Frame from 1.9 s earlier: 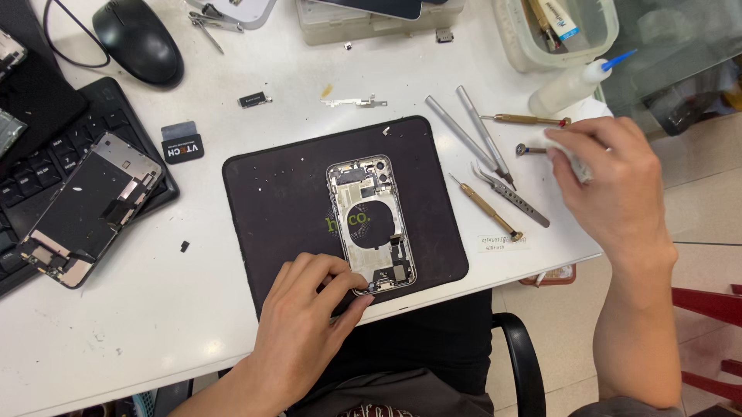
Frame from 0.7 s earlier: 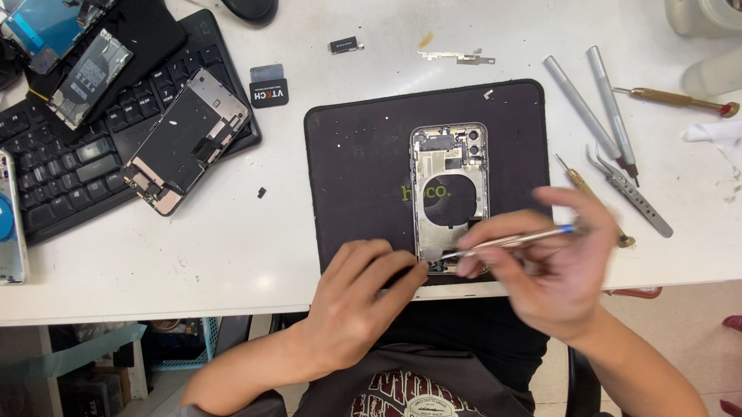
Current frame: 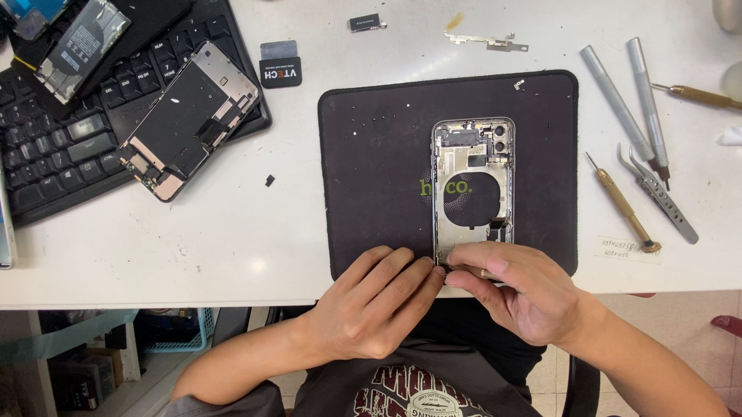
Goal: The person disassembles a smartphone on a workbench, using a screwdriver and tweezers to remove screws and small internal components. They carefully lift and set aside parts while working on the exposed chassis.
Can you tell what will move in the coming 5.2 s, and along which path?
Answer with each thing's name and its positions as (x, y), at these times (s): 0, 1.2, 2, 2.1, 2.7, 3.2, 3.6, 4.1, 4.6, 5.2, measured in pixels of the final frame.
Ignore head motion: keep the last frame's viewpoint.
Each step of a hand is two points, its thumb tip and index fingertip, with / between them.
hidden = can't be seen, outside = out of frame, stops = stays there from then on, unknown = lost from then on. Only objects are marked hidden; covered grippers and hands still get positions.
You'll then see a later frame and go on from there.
precision screwdriver with blue band: (478, 272) hidden (445, 296) (445, 293) (442, 282) (461, 295) (470, 300) (472, 296) (469, 299) (468, 311)
left hand: (426, 293)/(436, 268) (422, 296)/(428, 276) (420, 297)/(427, 276) (423, 294)/(426, 277) (419, 299)/(428, 273) (420, 302)/(425, 282) stops
right hand: (456, 280)/(485, 246) (450, 320)/(430, 295) (444, 315)/(431, 298) (444, 309)/(427, 295) (469, 329)/(444, 288) (486, 330)/(435, 285) (493, 333)/(442, 283) (492, 322)/(442, 277) (484, 324)/(439, 282) (473, 329)/(430, 286)

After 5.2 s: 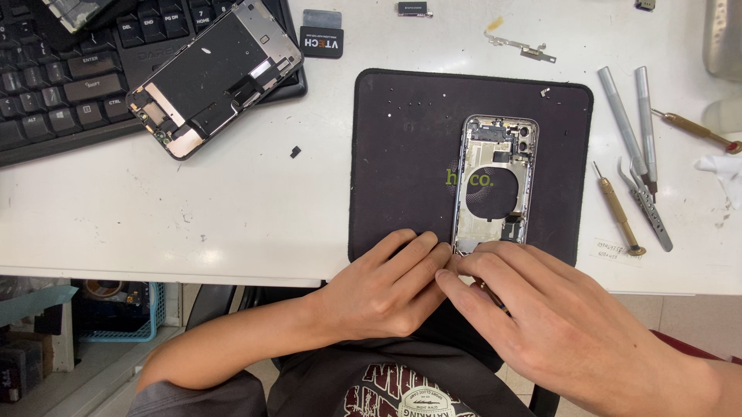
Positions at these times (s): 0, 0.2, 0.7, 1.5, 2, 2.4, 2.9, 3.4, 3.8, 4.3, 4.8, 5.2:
precision screwdriver with blue band: (489, 292) (497, 285) (493, 286) (527, 281) (556, 265) (546, 236) (561, 222) (566, 256) (553, 249) (551, 251) (517, 271) (502, 268)
left hand: (440, 284)/(440, 268) (440, 283)/(443, 268) (439, 281)/(443, 264) (433, 274)/(442, 255) (453, 271)/(449, 237) (430, 218)/(428, 208) (365, 146)/(370, 120) (448, 268)/(469, 242) (445, 264)/(443, 252) (451, 257)/(460, 239) (449, 258)/(457, 242) (445, 256)/(458, 242)
right hand: (490, 310)/(455, 267) (499, 298)/(463, 254) (502, 310)/(464, 262) (506, 280)/(458, 226) (529, 262)/(530, 216) (536, 231)/(547, 194) (554, 216)/(588, 182) (542, 261)/(607, 216) (533, 255)/(593, 213) (529, 255)/(586, 212) (495, 283)/(553, 269) (478, 275)/(524, 260)

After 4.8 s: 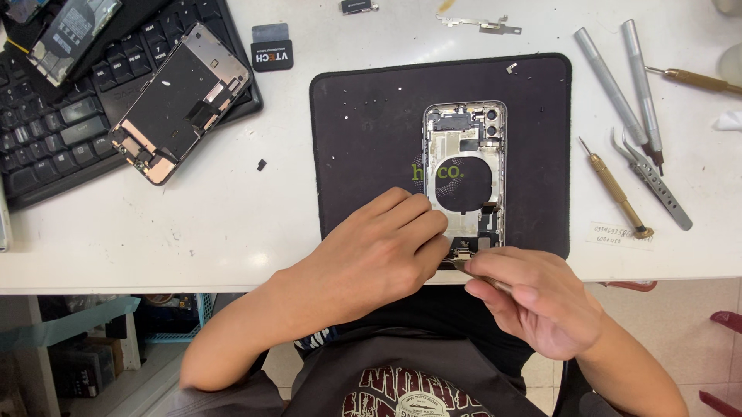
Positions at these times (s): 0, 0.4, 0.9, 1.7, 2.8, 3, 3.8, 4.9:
precision screwdriver with blue band: (485, 277) (471, 274) (457, 271) (457, 269) (456, 270) (465, 278) (512, 286) (544, 218)
left hand: (419, 265)/(426, 248) (416, 262)/(428, 247) (412, 275)/(431, 243) (414, 280)/(430, 247) (413, 282)/(432, 245) (413, 281)/(429, 248) (417, 278)/(431, 247) (355, 174)/(348, 165)
right hand: (472, 288)/(511, 276) (457, 279)/(479, 268) (440, 289)/(442, 276) (458, 284)/(455, 270) (452, 288)/(449, 277) (466, 285)/(461, 270) (515, 287)/(564, 263) (544, 220)/(618, 175)

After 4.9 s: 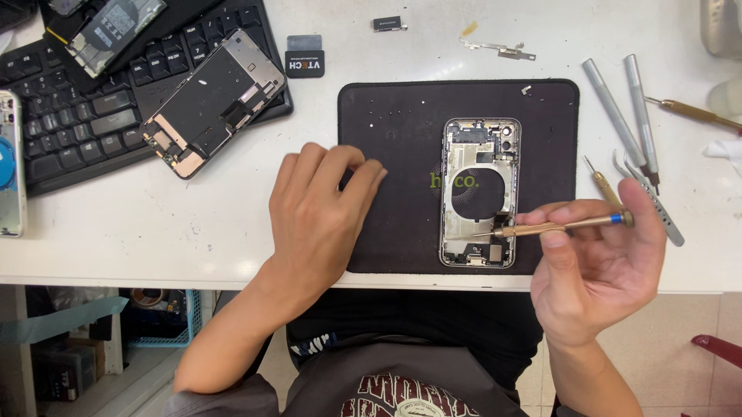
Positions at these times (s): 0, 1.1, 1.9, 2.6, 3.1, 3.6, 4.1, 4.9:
precision screwdriver with blue band: (554, 226) (535, 254) (478, 265) (492, 279) (500, 273) (487, 277) (504, 272) (537, 262)
left hand: (378, 177)/(372, 168) (458, 267)/(459, 244) (454, 269)/(456, 243) (444, 273)/(452, 246) (448, 272)/(451, 246) (442, 274)/(451, 245) (456, 278)/(458, 254) (474, 277)/(476, 251)
right hand: (554, 228)/(624, 188) (531, 259)/(588, 218) (503, 298)/(482, 267) (521, 314)/(471, 276) (516, 303)/(473, 258) (502, 300)/(457, 253) (505, 293)/(458, 239) (526, 282)/(507, 219)

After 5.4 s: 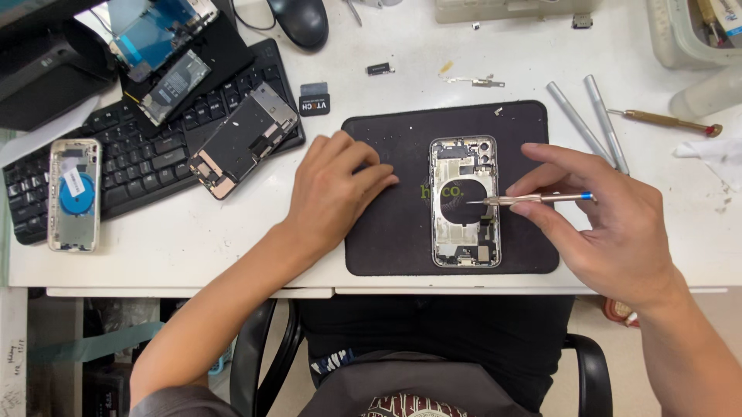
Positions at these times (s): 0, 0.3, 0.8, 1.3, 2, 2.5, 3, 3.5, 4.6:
precision screwdriver with blue band: (536, 198) (552, 196) (533, 238) (506, 258) (472, 265) (495, 274) (485, 269) hidden (512, 188)
left hand: (390, 186)/(386, 174) (382, 176)/(386, 154) (450, 264)/(458, 236) (448, 281)/(462, 242) (445, 276)/(457, 243) (445, 273)/(455, 242) (444, 275)/(457, 244) (443, 279)/(455, 246) (431, 209)/(433, 193)
right hand: (519, 205)/(527, 146) (538, 201)/(552, 147) (516, 251)/(546, 200) (490, 269)/(509, 230) (486, 296)/(470, 271) (512, 299)/(492, 277) (494, 292)/(459, 256) (502, 289)/(466, 243) (497, 193)/(518, 147)

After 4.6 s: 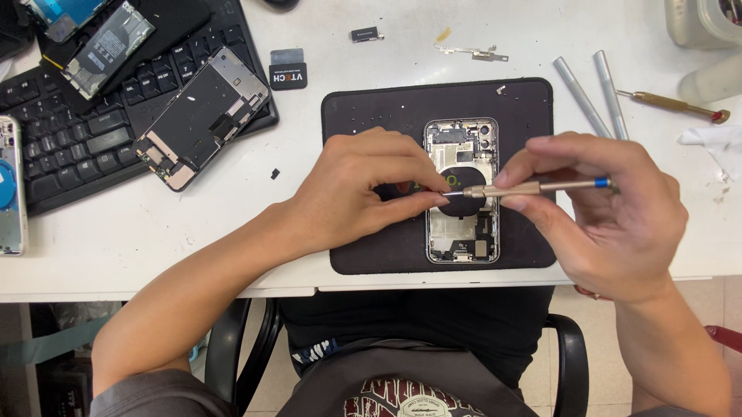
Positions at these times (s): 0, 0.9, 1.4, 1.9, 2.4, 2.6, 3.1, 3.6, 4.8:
precision screwdriver with blue band: (533, 188) (581, 153) (582, 213) (537, 263) (527, 265) (527, 275) (524, 267) (516, 268) (510, 261)
left hand: (436, 207)/(439, 190) (363, 173)/(392, 147) (468, 287)/(476, 240) (478, 272)/(493, 232) (478, 272)/(487, 235) (478, 271)/(486, 234) stops
right hand: (514, 191)/(546, 140) (559, 148)/(609, 108) (579, 210)/(638, 159) (529, 271)/(576, 250) (511, 270)/(541, 259) (495, 281)/(511, 269) (510, 276)/(516, 263) (496, 285)/(503, 270) (509, 278)/(511, 263)

